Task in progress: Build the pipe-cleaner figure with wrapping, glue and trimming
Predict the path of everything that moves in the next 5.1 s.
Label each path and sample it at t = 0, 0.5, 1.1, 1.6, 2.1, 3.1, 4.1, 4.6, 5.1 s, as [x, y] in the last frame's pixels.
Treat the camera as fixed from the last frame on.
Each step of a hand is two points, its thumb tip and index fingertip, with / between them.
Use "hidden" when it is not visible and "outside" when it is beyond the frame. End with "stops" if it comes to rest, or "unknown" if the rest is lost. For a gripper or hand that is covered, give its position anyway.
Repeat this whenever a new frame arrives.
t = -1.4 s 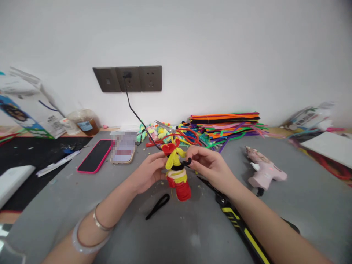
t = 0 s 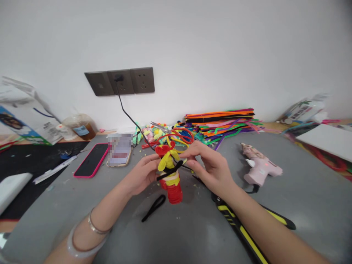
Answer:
red and yellow pipe-cleaner figure: [171, 173] [173, 176] [171, 173] [169, 168] [170, 170] [172, 184] [169, 172] [169, 169] [168, 167]
black pipe cleaner: [172, 170] [177, 180] [172, 174] [169, 167] [174, 174] [184, 185] [179, 165] [177, 163] [174, 166]
left hand: [169, 164]/[166, 162] [172, 167]/[174, 164] [169, 164]/[169, 159] [168, 160]/[162, 155] [169, 161]/[169, 158] [169, 168]/[173, 166] [165, 157]/[165, 160] [165, 155]/[165, 157] [172, 164]/[164, 156]
right hand: [185, 160]/[180, 161] [176, 165]/[182, 168] [210, 133]/[210, 145] [194, 140]/[205, 147] [181, 163]/[177, 166] [180, 169]/[182, 176] [180, 162]/[182, 165] [183, 160]/[183, 162] [183, 160]/[182, 165]

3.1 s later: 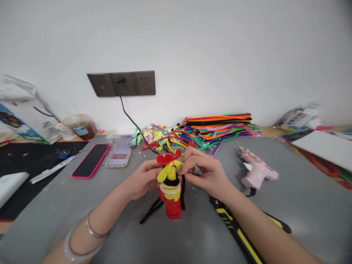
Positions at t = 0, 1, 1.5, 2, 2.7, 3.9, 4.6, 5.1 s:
red and yellow pipe-cleaner figure: [171, 186] [169, 174] [168, 171] [168, 168] [166, 169] [167, 173] [169, 170] [169, 168]
black pipe cleaner: [183, 187] [178, 167] [176, 165] [173, 168] [167, 166] [190, 155] [191, 150] [191, 146]
left hand: [169, 170]/[172, 168] [165, 158]/[165, 162] [165, 157]/[164, 158] [172, 166]/[164, 158] [173, 170]/[169, 158] [169, 173]/[172, 162] [171, 168]/[170, 156] [169, 160]/[168, 156]
right hand: [179, 171]/[182, 178] [180, 164]/[182, 167] [183, 162]/[182, 165] [182, 162]/[181, 167] [179, 163]/[179, 162] [181, 162]/[184, 164] [183, 157]/[184, 157] [183, 154]/[188, 158]

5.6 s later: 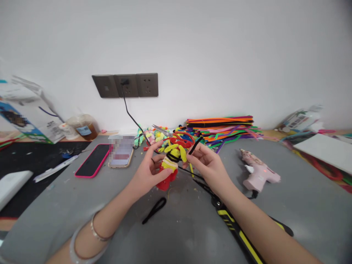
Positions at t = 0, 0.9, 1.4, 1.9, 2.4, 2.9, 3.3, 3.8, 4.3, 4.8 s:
red and yellow pipe-cleaner figure: [172, 163] [170, 159] [170, 160] [170, 159] [170, 159] [170, 158] [169, 158] [170, 158] [169, 156] [169, 156]
black pipe cleaner: [194, 147] [192, 152] [197, 153] [195, 152] [193, 149] [196, 149] [192, 149] [192, 144] [190, 145] [171, 156]
pink hot glue gun: [260, 170] [260, 170] [260, 170] [260, 170] [260, 170] [260, 170] [260, 170] [258, 166] [250, 141] [224, 153]
left hand: [174, 169]/[163, 143] [173, 173]/[168, 156] [174, 173]/[170, 158] [173, 170]/[168, 158] [172, 170]/[168, 156] [172, 170]/[170, 156] [173, 170]/[163, 153] [173, 167]/[165, 153] [170, 166]/[160, 157] [170, 167]/[160, 157]
right hand: [185, 155]/[192, 159] [183, 160]/[188, 162] [188, 155]/[191, 161] [186, 155]/[189, 158] [189, 152]/[195, 157] [190, 150]/[193, 154] [215, 156]/[220, 157] [244, 169]/[242, 177] [253, 166]/[264, 164] [229, 172]/[209, 179]

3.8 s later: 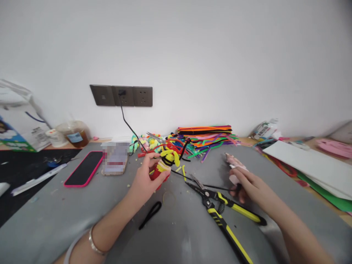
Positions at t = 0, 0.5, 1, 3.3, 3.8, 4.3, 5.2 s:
black pipe cleaner: [184, 150] [182, 150] [166, 161] [179, 148] [180, 148] [178, 147] [187, 152]
pink hot glue gun: [238, 167] [227, 145] [208, 154] [213, 167] [248, 156] [233, 166] [233, 166]
left hand: [167, 171]/[160, 159] [165, 170]/[155, 162] [164, 171]/[155, 162] [162, 168]/[151, 162] [162, 167]/[151, 166] [162, 166]/[150, 166] [166, 172]/[153, 169]
right hand: [227, 170]/[226, 178] [232, 165]/[240, 163] [215, 171]/[199, 179] [215, 180]/[199, 178] [246, 157]/[241, 161] [231, 167]/[239, 186] [181, 155]/[185, 161]

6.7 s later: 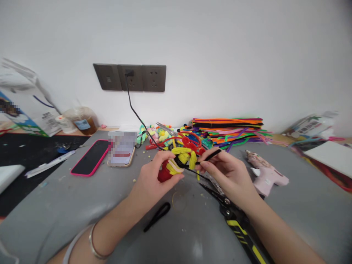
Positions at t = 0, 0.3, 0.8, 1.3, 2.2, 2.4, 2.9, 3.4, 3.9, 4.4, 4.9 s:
left hand: [179, 174]/[172, 159] [179, 174]/[174, 160] [180, 174]/[171, 159] [178, 173]/[167, 161] [180, 177]/[169, 165] [180, 174]/[166, 163] [180, 176]/[171, 163] [180, 177]/[175, 160] [178, 177]/[172, 164] [178, 176]/[175, 164] [175, 174]/[170, 162]
right hand: [200, 161]/[201, 165] [200, 161]/[200, 166] [199, 162]/[201, 166] [213, 153]/[218, 151] [211, 153]/[210, 149] [208, 153]/[207, 154] [200, 161]/[202, 169] [199, 162]/[202, 170] [197, 162]/[201, 170] [197, 163]/[199, 167] [198, 161]/[202, 160]

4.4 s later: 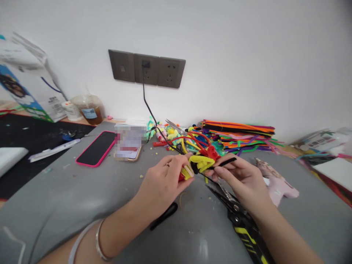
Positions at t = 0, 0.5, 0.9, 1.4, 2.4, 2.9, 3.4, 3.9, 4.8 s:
red and yellow pipe-cleaner figure: [194, 165] [190, 164] [192, 163] [190, 163] [195, 167] [196, 168] [196, 170] [197, 171] [196, 173]
black pipe cleaner: [222, 164] [218, 163] [212, 166] [225, 161] [226, 161] [230, 165] [234, 165] stops
left hand: [188, 176]/[189, 164] [185, 174]/[183, 162] [182, 171]/[188, 157] [192, 176]/[180, 161] [194, 179]/[185, 167] [197, 182]/[197, 169] [199, 185]/[195, 171] [201, 187]/[193, 169] [199, 188]/[193, 171]
right hand: [214, 166]/[214, 170] [214, 164]/[217, 163] [213, 167]/[213, 171] [217, 165]/[214, 164] [218, 164]/[217, 170] [220, 167]/[218, 170] [223, 167]/[221, 168] [222, 168]/[221, 169] [224, 168]/[223, 171]

